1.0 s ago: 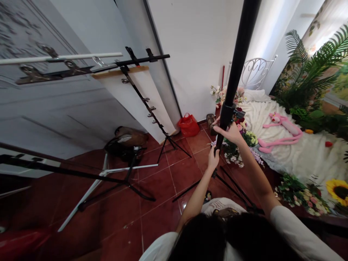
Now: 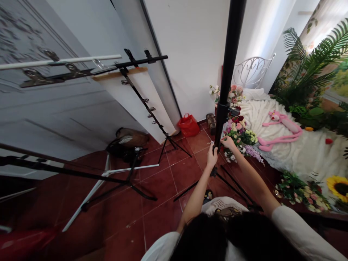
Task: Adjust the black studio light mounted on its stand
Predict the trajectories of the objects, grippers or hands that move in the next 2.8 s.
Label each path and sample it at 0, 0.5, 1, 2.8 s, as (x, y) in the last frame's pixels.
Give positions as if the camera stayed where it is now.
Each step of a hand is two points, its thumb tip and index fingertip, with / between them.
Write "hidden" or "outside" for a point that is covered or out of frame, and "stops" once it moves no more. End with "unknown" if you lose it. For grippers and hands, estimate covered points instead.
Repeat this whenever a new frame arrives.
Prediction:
black dome lamp on stand: (222, 111) (222, 111) (222, 112) (230, 156)
left hand: (216, 148)/(217, 143) (216, 148)/(217, 144) (216, 149)/(216, 145) (345, 207)/(344, 226)
right hand: (220, 140)/(222, 141) (225, 143)/(219, 145) (224, 142)/(224, 146) (326, 234)/(322, 244)

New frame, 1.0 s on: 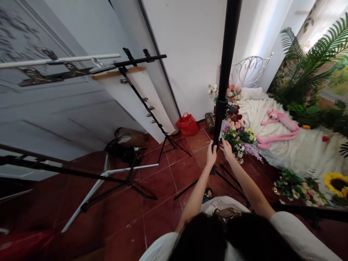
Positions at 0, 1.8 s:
black dome lamp on stand: (221, 109) (229, 152)
left hand: (215, 146)/(215, 142) (338, 198)/(337, 216)
right hand: (222, 139)/(222, 143) (320, 225)/(316, 234)

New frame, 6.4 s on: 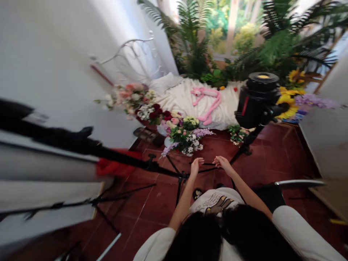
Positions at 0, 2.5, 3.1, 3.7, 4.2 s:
black dome lamp on stand: (90, 146) (98, 132) (97, 131) (93, 133) (65, 140)
left hand: (199, 156)/(203, 159) (138, 163)/(144, 160) unknown
right hand: (216, 157)/(215, 160) (146, 158)/(149, 158) (149, 158)/(148, 156) (150, 159)/(147, 156) (20, 159)/(46, 149)

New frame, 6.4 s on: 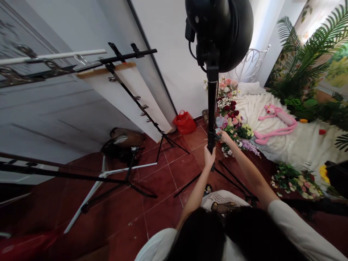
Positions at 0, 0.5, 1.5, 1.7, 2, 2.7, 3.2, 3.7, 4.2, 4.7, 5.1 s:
black dome lamp on stand: (212, 115) (219, 135) stops
black red-striped LED light on stand: (337, 178) (337, 178) outside outside outside outside outside outside outside outside outside
left hand: (215, 148)/(210, 145) (242, 155)/(250, 157) (313, 208)/(316, 207) (311, 213)/(313, 209) (310, 209)/(314, 204) (309, 209)/(311, 201) (313, 205)/(313, 201) stops
right hand: (214, 135)/(216, 135) (256, 165)/(254, 168) (320, 225)/(314, 224) (317, 222)/(315, 229) (314, 219)/(309, 220) (312, 199)/(318, 199) outside unknown

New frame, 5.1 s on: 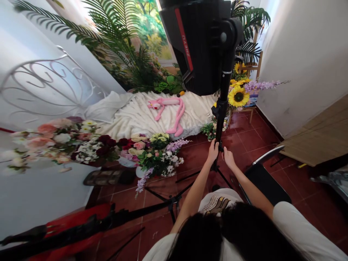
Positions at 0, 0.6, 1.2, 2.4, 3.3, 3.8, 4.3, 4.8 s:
black dome lamp on stand: (76, 232) (76, 232) (76, 232) (10, 230) (24, 223) outside (6, 214) (23, 204)
black red-striped LED light on stand: (200, 45) (212, 45) stops
left hand: (218, 142)/(218, 139) (196, 158)/(199, 158) (122, 234)/(132, 222) (111, 222)/(102, 222) unknown
right hand: (225, 147)/(223, 158) (203, 162)/(203, 164) (130, 211)/(138, 207) (111, 206)/(110, 203) (93, 239)/(95, 231) outside (85, 218)/(82, 215) (99, 212)/(106, 204)

